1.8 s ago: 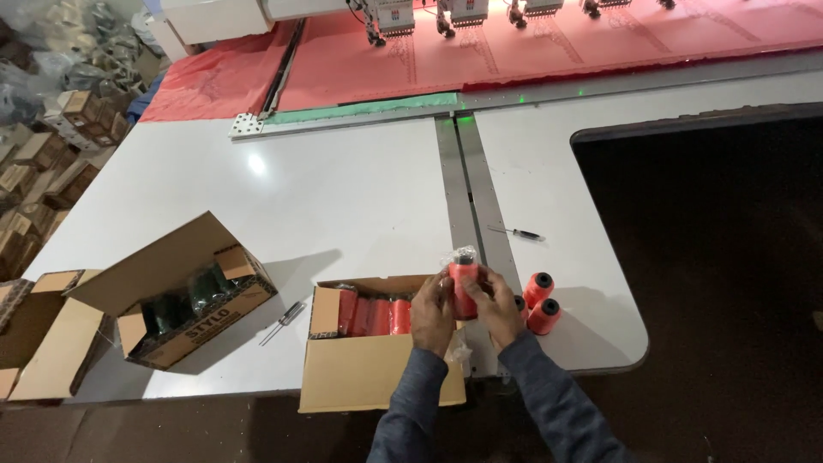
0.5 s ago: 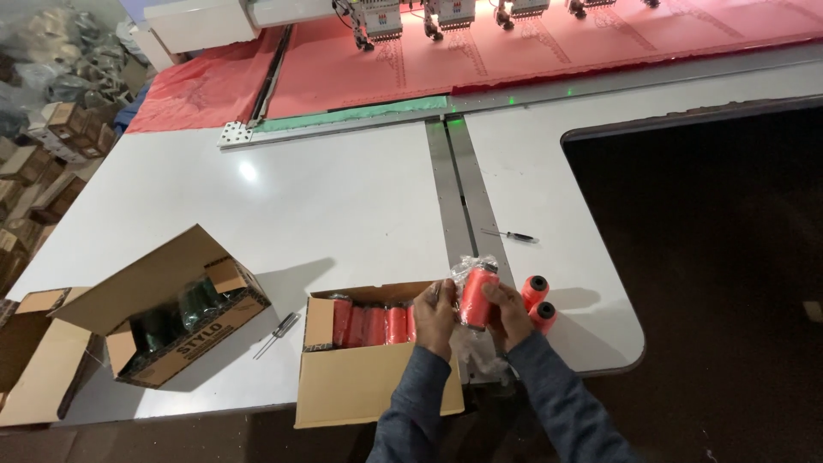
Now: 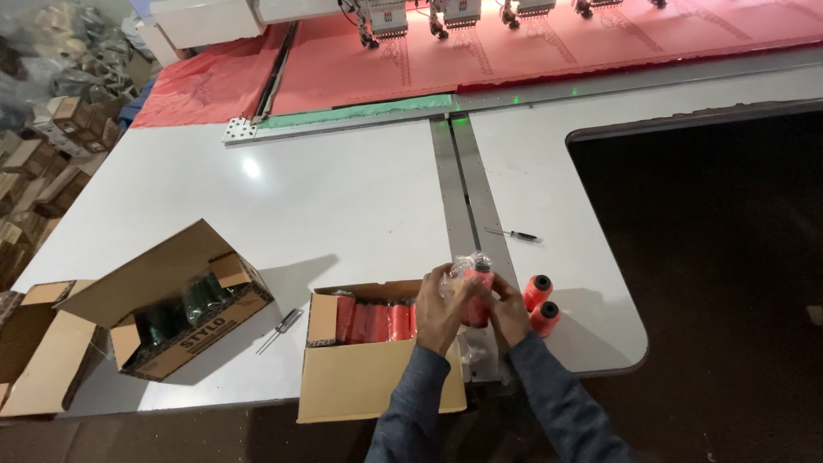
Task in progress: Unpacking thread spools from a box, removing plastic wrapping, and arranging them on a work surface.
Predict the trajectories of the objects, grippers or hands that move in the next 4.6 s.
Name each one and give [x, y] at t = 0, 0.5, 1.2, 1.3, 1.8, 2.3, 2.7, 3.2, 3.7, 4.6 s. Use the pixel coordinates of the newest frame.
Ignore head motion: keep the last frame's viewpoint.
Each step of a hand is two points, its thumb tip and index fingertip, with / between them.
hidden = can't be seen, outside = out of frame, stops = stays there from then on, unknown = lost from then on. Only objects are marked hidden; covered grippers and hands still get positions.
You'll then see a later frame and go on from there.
red thread spool: [476, 295] [472, 303] [477, 293] [480, 291] [487, 287] [513, 277] [533, 320] [529, 332] stops
clear plastic wrapping: [460, 274] [456, 283] [450, 281] [452, 283] [455, 301] [437, 293] [441, 305] [411, 299] [355, 327] [361, 318]
left hand: [476, 279]/[453, 267] [452, 274]/[459, 280] [446, 274]/[449, 286] [446, 275]/[446, 281] [446, 277]/[448, 280] [407, 279]/[412, 283] [408, 267]/[411, 277] [392, 262]/[384, 255] [374, 307]/[352, 304] [365, 305]/[362, 293]
right hand: [485, 275]/[479, 268] [468, 288]/[469, 272] [481, 280]/[498, 267] [486, 278]/[500, 264] [483, 273]/[495, 267] [521, 269]/[530, 264] [523, 321]/[540, 296] [519, 343]/[525, 312] [503, 322]/[513, 298] [475, 306]/[476, 289]

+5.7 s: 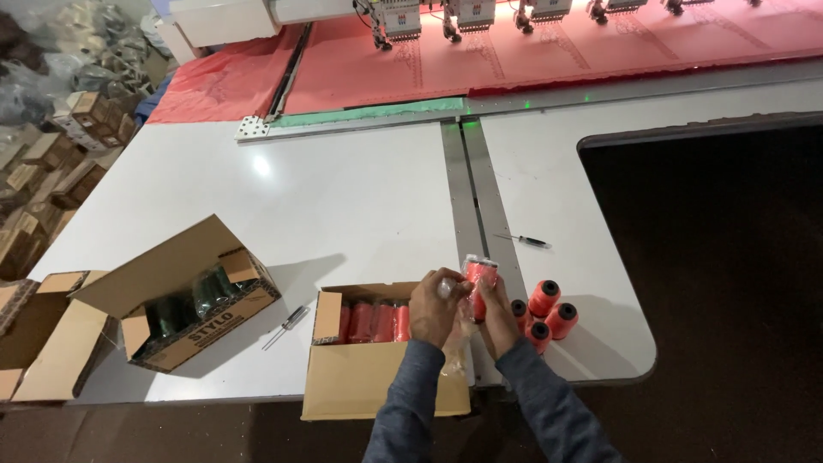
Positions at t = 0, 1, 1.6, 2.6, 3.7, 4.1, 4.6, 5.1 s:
red thread spool: [480, 288] [471, 297] [483, 295] [470, 292] [515, 273] [520, 282] [513, 292] [517, 290]
clear plastic wrapping: [454, 315] [450, 315] [459, 324] [445, 306] [444, 309] [445, 303] [399, 314] [392, 345]
left hand: [470, 285]/[462, 282] [449, 284]/[439, 281] [472, 292]/[461, 287] [447, 268]/[438, 279] [421, 270]/[419, 267] [419, 282]/[417, 275] [399, 265]/[395, 276] [447, 314]/[438, 312]
right hand: [479, 277]/[482, 268] [465, 284]/[464, 269] [479, 274]/[477, 270] [458, 295]/[475, 271] [518, 261]/[515, 264] [516, 287]/[521, 267] [515, 293]/[511, 276] [458, 297]/[455, 289]

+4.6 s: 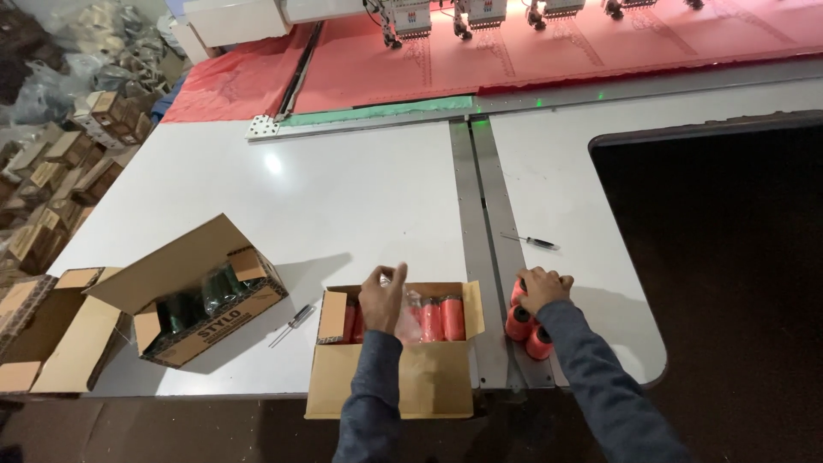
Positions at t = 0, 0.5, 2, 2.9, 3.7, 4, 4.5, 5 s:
red thread spool: [453, 319] [453, 308] [469, 286] [469, 282] [480, 289] [477, 288] [473, 289] [477, 299]
clear plastic wrapping: [405, 313] [398, 343] [455, 323] [457, 325] [471, 334] [468, 326] stops
left hand: [405, 264]/[401, 274] [454, 313]/[445, 311] [457, 286]/[451, 289] [453, 272]/[447, 287] [465, 295]/[467, 287] [452, 282]/[463, 284] [447, 287]/[457, 293] [447, 283]/[452, 299]
right hand: [523, 293]/[519, 276] [464, 296]/[461, 288] [459, 279]/[461, 283] [479, 265]/[461, 272] [469, 279]/[474, 273] [489, 264]/[463, 275] [469, 285]/[473, 276] [464, 286]/[470, 281]

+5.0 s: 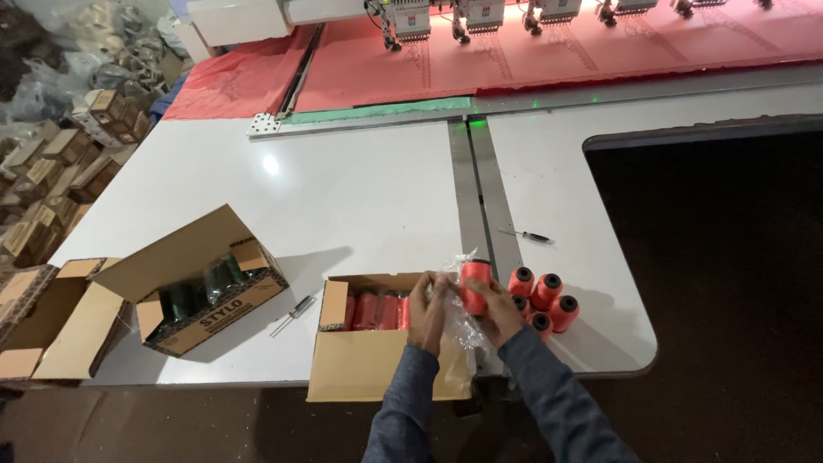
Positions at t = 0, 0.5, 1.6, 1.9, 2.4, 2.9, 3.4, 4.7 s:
red thread spool: [475, 287] [505, 280] [493, 293] [493, 289] hidden hidden hidden hidden
red thread spool: hidden hidden [430, 313] [425, 301] [450, 264] [459, 264] [461, 271] [470, 276]
clear plastic wrapping: [460, 315] [458, 302] [424, 319] [385, 318] [427, 299] [444, 319] [438, 319] [453, 319]
left hand: [446, 271]/[450, 288] [445, 265]/[433, 267] [435, 295]/[423, 291] [431, 298]/[423, 300] [460, 265]/[447, 259] [463, 268]/[454, 268] [445, 267]/[442, 269] [467, 265]/[462, 274]
right hand: [461, 277]/[467, 273] [515, 269]/[504, 265] [497, 292]/[487, 280] [497, 291]/[485, 270] [457, 251]/[462, 246] [456, 243]/[450, 247] [443, 266]/[452, 265] [468, 251]/[455, 256]

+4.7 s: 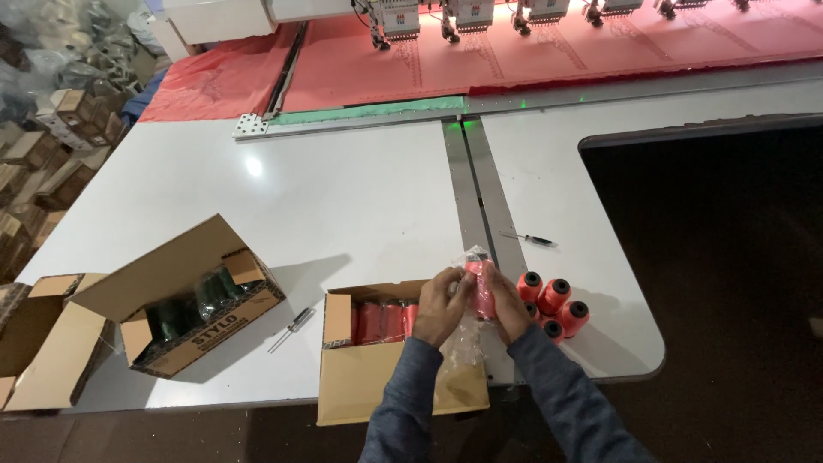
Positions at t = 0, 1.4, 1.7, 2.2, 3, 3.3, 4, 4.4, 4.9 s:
red thread spool: [481, 287] [477, 293] [481, 292] [500, 290] [508, 280] [520, 290] [496, 334] [493, 333] [489, 331]
clear plastic wrapping: [464, 332] [465, 327] [465, 326] [470, 312] [440, 306] [426, 307] [430, 331] [425, 329] [387, 340]
left hand: [477, 275]/[472, 284] [458, 273]/[466, 276] [461, 274]/[466, 287] [453, 279]/[455, 282] [417, 275]/[417, 271] [395, 274]/[397, 279] [418, 286]/[425, 287] [407, 282]/[413, 281] [407, 306]/[401, 307]
right hand: [479, 262]/[463, 266] [480, 268]/[465, 278] [458, 268]/[464, 285] [494, 265]/[483, 276] [505, 281]/[518, 264] [516, 288]/[527, 271] [488, 332]/[483, 303] [441, 333]/[437, 291] [472, 282]/[463, 291]

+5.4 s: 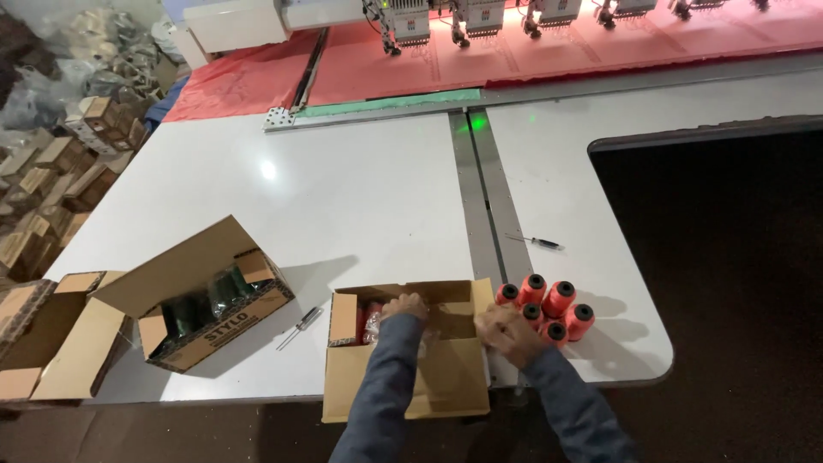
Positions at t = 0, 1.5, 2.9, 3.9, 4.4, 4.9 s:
red thread spool: [414, 322] [456, 284] [480, 283] [498, 296] [505, 291] [544, 276]
clear plastic wrapping: [392, 332] [437, 335] [455, 322] [470, 326] [473, 312] [465, 297]
left hand: [422, 306]/[415, 306] [447, 279]/[446, 277] [453, 275]/[445, 279] [486, 275]/[482, 263] [470, 274]/[460, 285] [426, 250]/[419, 257]
right hand: [474, 313]/[481, 344] [462, 280]/[462, 266] [469, 276]/[479, 260] [477, 298]/[494, 274] [501, 275]/[503, 261] [562, 256]/[566, 254]

